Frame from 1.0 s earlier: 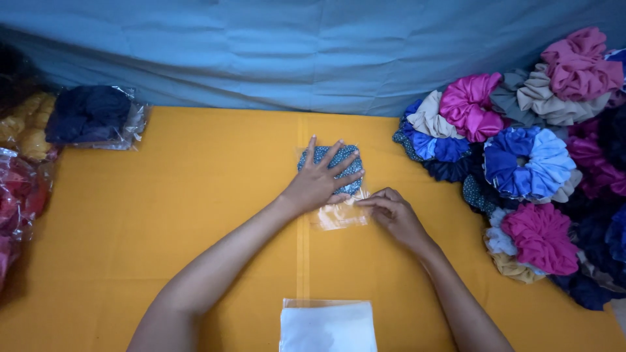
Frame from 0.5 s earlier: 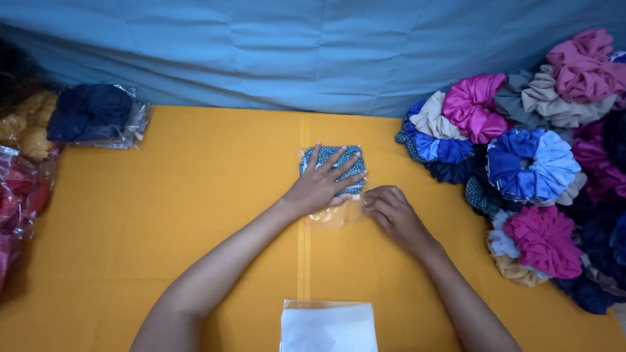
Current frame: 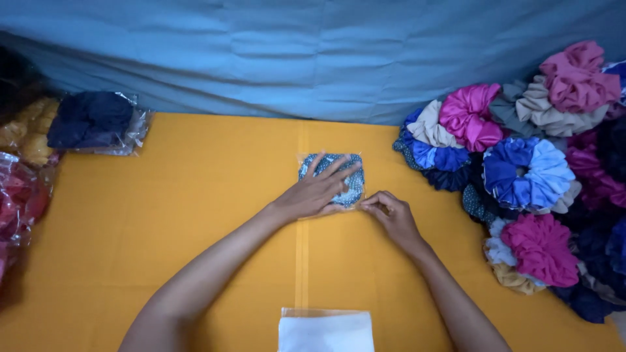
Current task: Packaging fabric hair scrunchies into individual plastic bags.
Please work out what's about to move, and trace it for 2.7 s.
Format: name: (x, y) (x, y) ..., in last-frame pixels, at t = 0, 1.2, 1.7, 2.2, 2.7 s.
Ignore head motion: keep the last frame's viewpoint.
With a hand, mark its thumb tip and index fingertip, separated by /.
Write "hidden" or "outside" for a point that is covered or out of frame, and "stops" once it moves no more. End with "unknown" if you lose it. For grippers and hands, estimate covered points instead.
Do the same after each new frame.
left hand: (348, 211)/(347, 191) (312, 202)/(312, 200) (309, 199)/(305, 186) (313, 205)/(313, 194) (306, 207)/(311, 190)
right hand: (362, 209)/(362, 204) (364, 198)/(363, 193) (366, 196)/(379, 185) (363, 199)/(357, 188) (364, 214)/(355, 187)

